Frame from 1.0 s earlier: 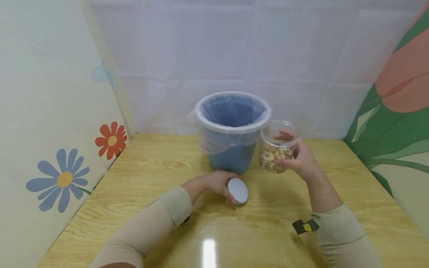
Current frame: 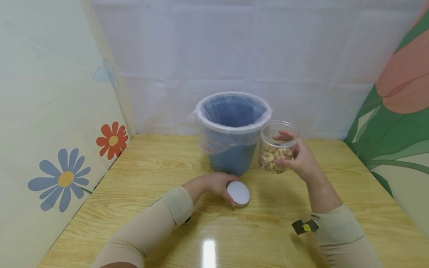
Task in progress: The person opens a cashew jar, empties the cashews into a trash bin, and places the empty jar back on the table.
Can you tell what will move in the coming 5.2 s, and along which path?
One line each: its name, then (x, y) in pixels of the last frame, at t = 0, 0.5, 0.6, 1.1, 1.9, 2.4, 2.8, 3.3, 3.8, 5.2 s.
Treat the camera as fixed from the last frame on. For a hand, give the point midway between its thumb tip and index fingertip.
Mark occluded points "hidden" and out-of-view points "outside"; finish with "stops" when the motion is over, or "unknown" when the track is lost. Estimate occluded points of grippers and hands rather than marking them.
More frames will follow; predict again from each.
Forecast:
clear plastic jar: (278, 147) (277, 147) (277, 147) (277, 147) (277, 146) (278, 146) (278, 146) (277, 145) (282, 139) (284, 104)
left hand: (230, 193) (230, 192) (230, 192) (235, 181) (235, 152) (221, 137) (219, 134) (221, 132) stops

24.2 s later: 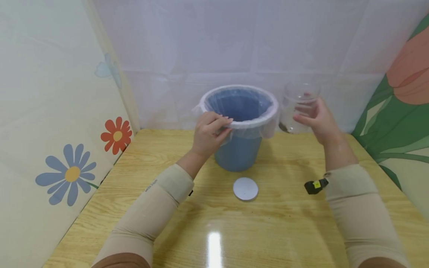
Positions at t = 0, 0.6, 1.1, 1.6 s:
clear plastic jar: (298, 108) (296, 127) (290, 141) (283, 154)
right hand: (291, 104) (289, 121) (284, 136) (277, 151)

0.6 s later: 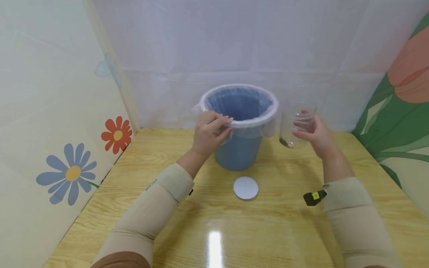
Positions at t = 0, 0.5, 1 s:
clear plastic jar: (296, 126) (291, 140) (284, 153)
right hand: (290, 120) (284, 136) (277, 150)

